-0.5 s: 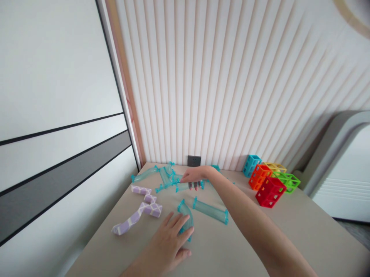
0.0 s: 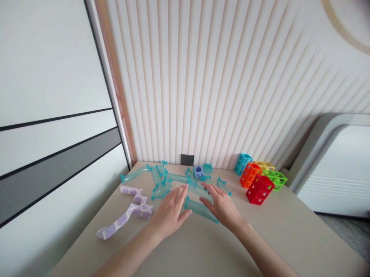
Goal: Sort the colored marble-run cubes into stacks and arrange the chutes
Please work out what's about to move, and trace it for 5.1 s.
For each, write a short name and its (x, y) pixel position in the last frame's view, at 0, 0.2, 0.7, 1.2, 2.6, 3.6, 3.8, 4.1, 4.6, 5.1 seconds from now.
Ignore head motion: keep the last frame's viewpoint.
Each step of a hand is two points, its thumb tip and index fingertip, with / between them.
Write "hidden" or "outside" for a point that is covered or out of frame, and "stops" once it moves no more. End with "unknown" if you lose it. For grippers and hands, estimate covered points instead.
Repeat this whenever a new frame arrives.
blue cube frame: (198, 172) (198, 172) (198, 172) (198, 172) (198, 172) (204, 164) (204, 162) (206, 161) (203, 160) (205, 157)
left hand: (188, 208)/(188, 185) (192, 202)/(194, 182) (185, 211)/(189, 198) (185, 216)/(187, 206) (182, 213)/(186, 201) stops
right hand: (202, 199)/(201, 185) (204, 208)/(202, 199) (201, 214)/(196, 203) (202, 214)/(198, 201) (206, 186)/(204, 178) (202, 168)/(202, 166) (204, 167)/(201, 165) (205, 163)/(206, 160) (202, 163)/(204, 160) (203, 157)/(205, 158)

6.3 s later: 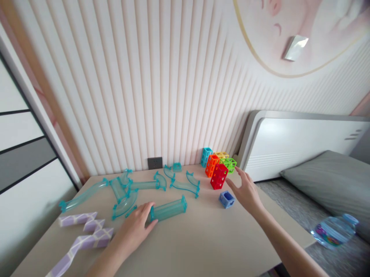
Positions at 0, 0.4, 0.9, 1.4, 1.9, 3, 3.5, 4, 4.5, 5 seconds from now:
long wavy teal chute: (184, 187) (184, 187) (184, 187) (184, 187) (184, 187) (184, 187) (182, 190) (174, 190) (173, 187) (172, 187)
small curved teal chute: (193, 181) (193, 181) (193, 181) (193, 181) (193, 181) (193, 181) (186, 181) (175, 181) stops
left hand: (152, 218)/(156, 206) (152, 218)/(156, 205) (152, 219)/(155, 205) (152, 218)/(156, 205) (152, 219)/(156, 205) (151, 222)/(155, 203) (154, 225)/(159, 206) stops
right hand: (228, 178)/(234, 167) (210, 159)/(214, 153) (211, 156)/(214, 150) (220, 182)/(228, 173) (221, 176)/(228, 170) (187, 185)/(187, 178) (187, 196)/(186, 189) (181, 196)/(178, 187) (182, 195)/(178, 186) (184, 193)/(180, 187)

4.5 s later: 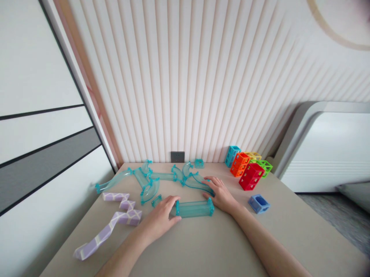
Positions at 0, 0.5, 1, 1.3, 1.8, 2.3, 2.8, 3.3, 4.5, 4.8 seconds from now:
long straight teal chute: (164, 176) (164, 176) (164, 176) (164, 176) (164, 176) (164, 176) (164, 176) (163, 176) (163, 166) (167, 171)
right hand: (205, 193)/(201, 183) (207, 191)/(202, 185) (208, 189)/(204, 184) (208, 188)/(204, 184) (208, 188)/(204, 185) (208, 188)/(204, 186) (208, 185)/(204, 184) (172, 181)/(170, 173) (176, 163)/(175, 167) (177, 157)/(177, 166)

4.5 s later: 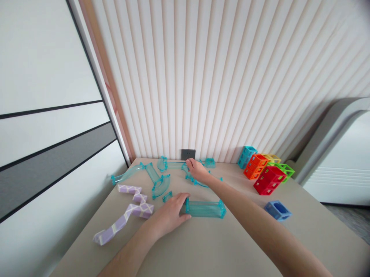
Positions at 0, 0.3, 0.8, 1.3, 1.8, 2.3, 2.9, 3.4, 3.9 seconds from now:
long straight teal chute: (176, 163) (180, 168) (199, 161) (206, 201) stops
right hand: (187, 161)/(186, 165) (189, 155)/(188, 164) (214, 165)/(210, 165) (229, 214)/(220, 207) (229, 214)/(216, 202) (225, 214)/(218, 194) (224, 214)/(219, 198) (224, 214)/(219, 199) (223, 219)/(220, 206)

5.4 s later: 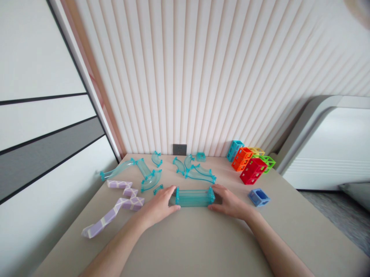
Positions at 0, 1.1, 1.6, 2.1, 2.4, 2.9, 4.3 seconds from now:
left hand: (178, 206)/(178, 190) (178, 206)/(178, 187) (176, 206)/(177, 188) (173, 203)/(175, 180) (148, 179)/(150, 176) (150, 182)/(151, 182) (152, 178)/(159, 167)
right hand: (209, 208)/(210, 199) (209, 209)/(205, 191) (209, 209)/(207, 194) stops

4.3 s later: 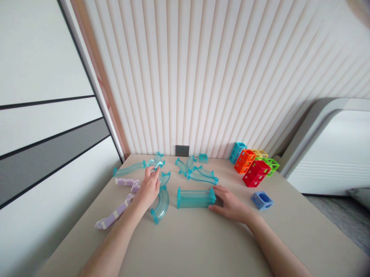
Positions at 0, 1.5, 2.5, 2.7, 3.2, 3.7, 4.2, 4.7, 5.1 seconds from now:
long wavy teal chute: (129, 169) (132, 173) (152, 172) (152, 175) (155, 164) (148, 165) (156, 164) (155, 172) (156, 174)
left hand: (155, 178)/(162, 167) (160, 174)/(160, 175) (156, 170)/(153, 173) (157, 171)/(154, 173) (156, 173)/(159, 175) (154, 174)/(161, 174) (155, 171)/(157, 165) (155, 169)/(152, 174) (155, 170)/(153, 172)

